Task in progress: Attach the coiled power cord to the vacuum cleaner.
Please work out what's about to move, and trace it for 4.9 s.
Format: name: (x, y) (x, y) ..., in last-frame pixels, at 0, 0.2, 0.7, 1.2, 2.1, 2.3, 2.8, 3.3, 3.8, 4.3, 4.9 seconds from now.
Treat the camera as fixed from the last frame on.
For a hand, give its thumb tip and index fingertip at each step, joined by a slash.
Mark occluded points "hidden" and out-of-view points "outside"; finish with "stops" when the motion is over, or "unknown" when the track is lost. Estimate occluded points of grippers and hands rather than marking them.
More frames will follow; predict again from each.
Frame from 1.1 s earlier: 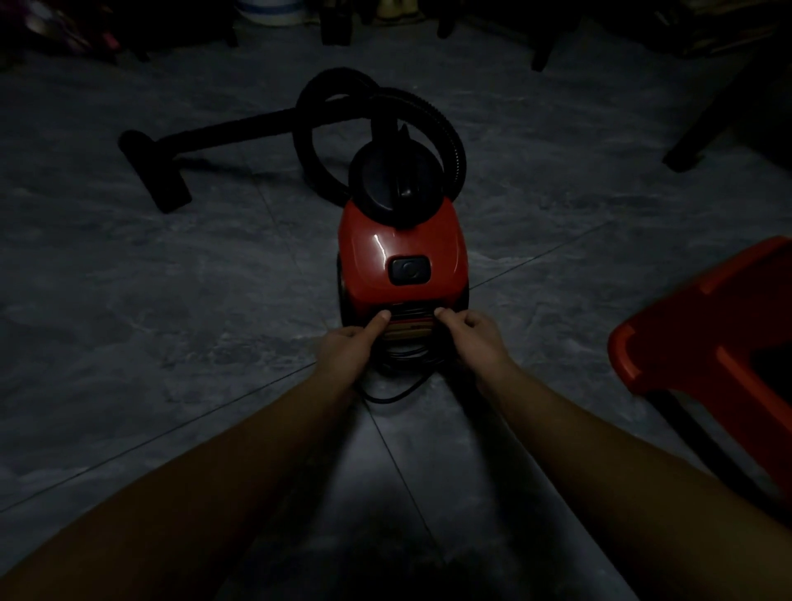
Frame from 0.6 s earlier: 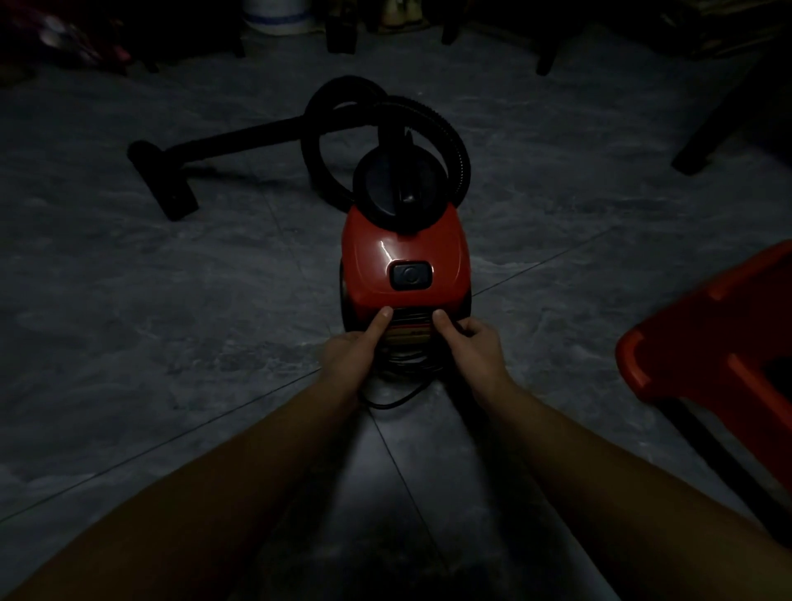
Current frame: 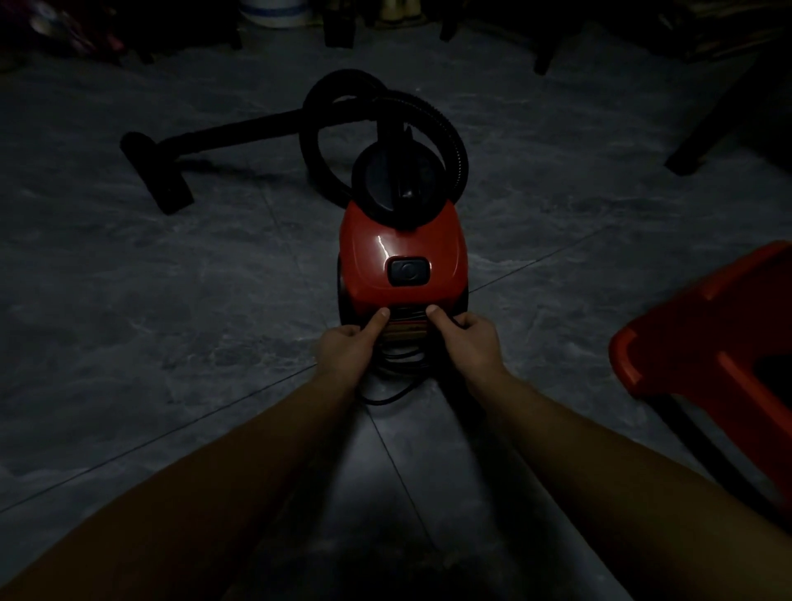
left hand: (386, 309)/(376, 339) (393, 311)/(382, 342) (391, 312)/(382, 338) (395, 315)/(386, 338) (394, 306)/(380, 331) (396, 306)/(382, 328) (387, 309)/(379, 338) (375, 316)/(376, 334) (373, 328)/(368, 326) (378, 352)/(371, 338) (381, 367)/(367, 329)
right hand: (427, 305)/(436, 329) (431, 307)/(437, 328) (428, 308)/(431, 326) (428, 307)/(430, 326) (421, 307)/(424, 323) (422, 308)/(423, 323) (430, 308)/(425, 332) (441, 311)/(427, 330) (449, 317)/(449, 324) (430, 352)/(445, 315) (433, 364)/(455, 319)

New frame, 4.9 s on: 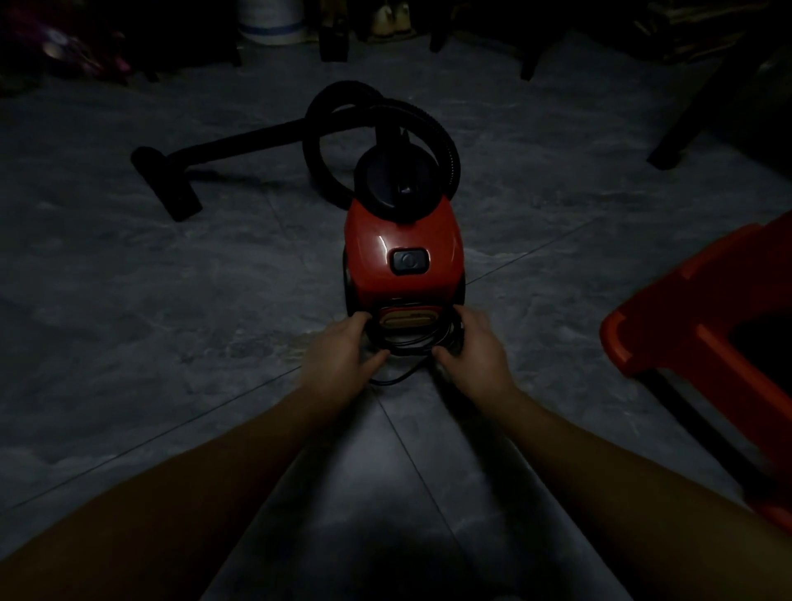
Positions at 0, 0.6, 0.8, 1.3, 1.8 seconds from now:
right hand: (435, 347)/(453, 305) (441, 342)/(454, 302) (447, 336)/(453, 301) (450, 336)/(454, 301) (440, 340)/(450, 300)

